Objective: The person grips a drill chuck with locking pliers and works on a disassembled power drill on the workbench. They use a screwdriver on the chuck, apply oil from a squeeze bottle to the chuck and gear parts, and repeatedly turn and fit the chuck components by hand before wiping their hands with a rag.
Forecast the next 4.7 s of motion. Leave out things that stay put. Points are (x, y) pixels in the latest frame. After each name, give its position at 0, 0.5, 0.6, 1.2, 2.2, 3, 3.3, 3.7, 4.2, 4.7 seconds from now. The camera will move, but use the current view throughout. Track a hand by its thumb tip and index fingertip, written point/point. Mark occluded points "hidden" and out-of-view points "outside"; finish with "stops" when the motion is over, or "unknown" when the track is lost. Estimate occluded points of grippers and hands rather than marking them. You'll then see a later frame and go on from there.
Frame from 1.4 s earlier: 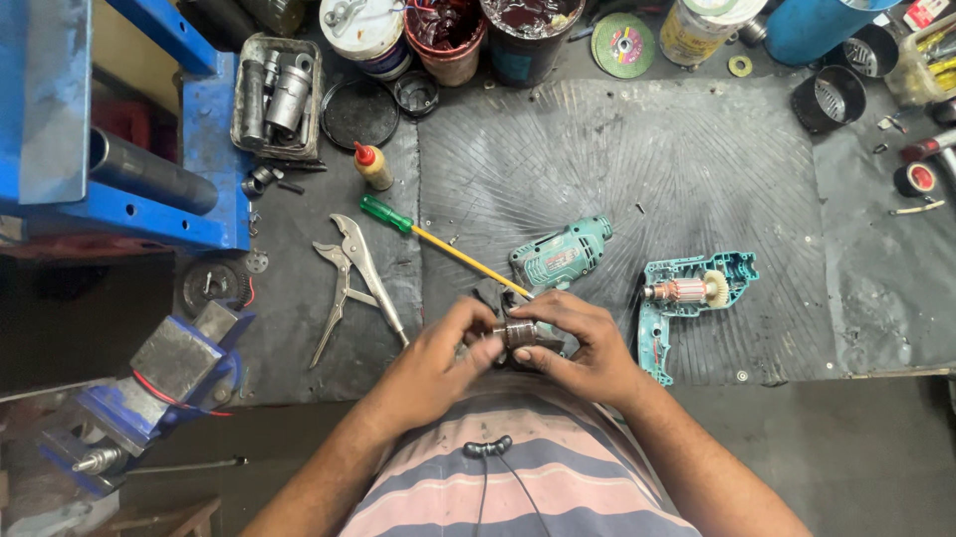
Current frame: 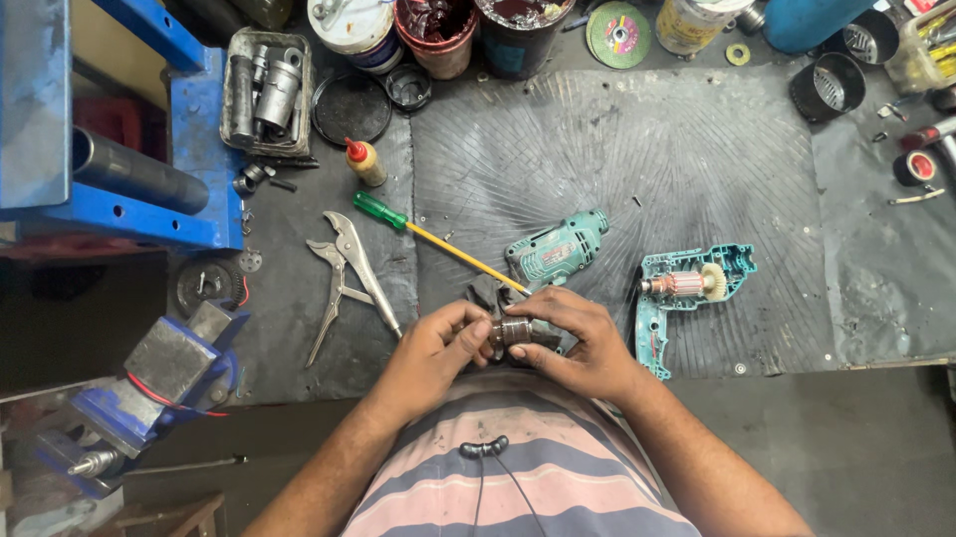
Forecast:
metal drill chuck: (512, 331) (512, 332) (509, 332) (513, 330) (515, 329) (517, 327) (519, 325) (511, 342) (521, 252) (476, 253)
dirty grey rag: (487, 292) (487, 292) (487, 292) (487, 292) (487, 292) (487, 292) (487, 292) (487, 292) (523, 323) (480, 329)
left hand: (489, 332)/(496, 322) (489, 338)/(493, 324) (486, 349)/(483, 322) (490, 335)/(494, 319) (494, 345)/(494, 318) (503, 338)/(498, 315) (504, 340)/(499, 316) (486, 337)/(491, 307) (504, 331)/(496, 319) (453, 317)/(483, 318)
right hand: (517, 354)/(513, 312) (517, 355)/(514, 314) (517, 354)/(514, 313) (518, 353)/(515, 312) (521, 353)/(518, 311) (524, 348)/(521, 306) (522, 348)/(520, 305) (522, 356)/(516, 318) (523, 268)/(517, 237) (470, 336)/(479, 295)

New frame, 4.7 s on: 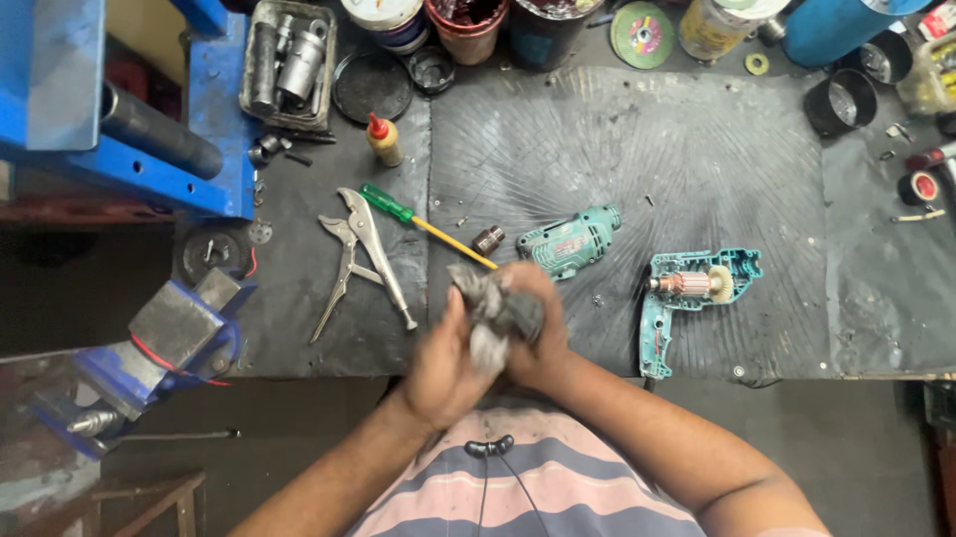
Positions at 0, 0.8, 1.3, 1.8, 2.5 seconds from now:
dirty grey rag: (491, 313) (379, 349) (429, 373) (359, 426) (441, 385)
left hand: (464, 301)/(494, 303) (384, 311)/(391, 321) (399, 416)/(396, 335) (351, 396)/(365, 376) (427, 469)/(444, 403)
right hand: (482, 319)/(495, 278) (502, 398)/(403, 348) (425, 363)/(435, 312) (405, 431)/(349, 401) (454, 360)/(451, 348)

